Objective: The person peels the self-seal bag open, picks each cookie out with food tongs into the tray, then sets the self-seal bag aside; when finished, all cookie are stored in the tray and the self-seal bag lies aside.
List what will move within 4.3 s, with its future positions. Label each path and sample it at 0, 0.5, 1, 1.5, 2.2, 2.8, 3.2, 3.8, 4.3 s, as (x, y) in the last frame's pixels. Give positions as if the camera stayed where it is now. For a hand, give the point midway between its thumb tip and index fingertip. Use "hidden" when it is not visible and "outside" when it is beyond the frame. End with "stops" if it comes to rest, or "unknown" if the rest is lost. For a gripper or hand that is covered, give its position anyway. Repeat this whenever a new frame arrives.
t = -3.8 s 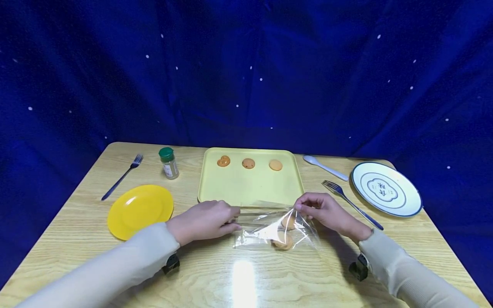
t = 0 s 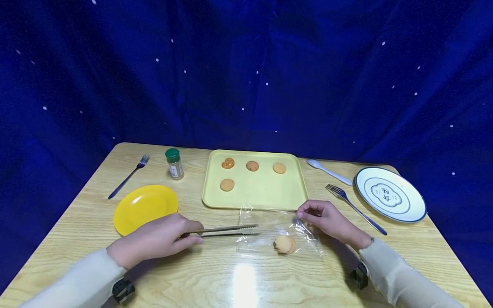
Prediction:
metal food tongs: (222, 232) (242, 239) (243, 241) (234, 239) (226, 238) (207, 189) (225, 183) (227, 191) (220, 195)
swirl-patterned cookie: (283, 244) (283, 244) (281, 244) (274, 241) (265, 237) (242, 179) (250, 178) (251, 183) (251, 183)
plain round cookie: (291, 245) (291, 245) (291, 245) (282, 240) (278, 241) stops
left hand: (202, 238) (223, 245) (224, 246) (216, 246) (207, 245) (190, 203) (208, 190) (206, 193) (204, 203)

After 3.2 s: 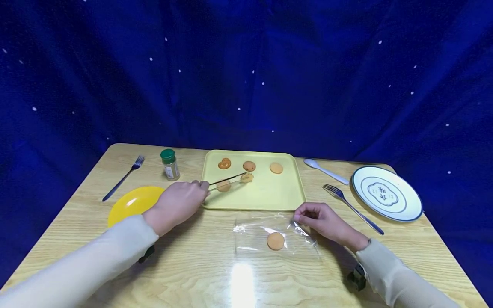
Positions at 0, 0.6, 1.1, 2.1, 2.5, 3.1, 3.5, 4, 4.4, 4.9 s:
metal food tongs: (222, 184) (224, 192) (217, 196) (220, 235) (238, 241) (234, 238) (198, 221) (235, 192) (256, 189) (256, 189)
plain round cookie: (275, 241) (275, 241) (275, 241) (275, 241) (275, 241) (270, 240) (233, 218) (264, 190) (280, 187) (279, 187)
left hand: (204, 191) (202, 194) (200, 205) (201, 242) (219, 243) (216, 242) (181, 226) (219, 199) (244, 195) (243, 195)

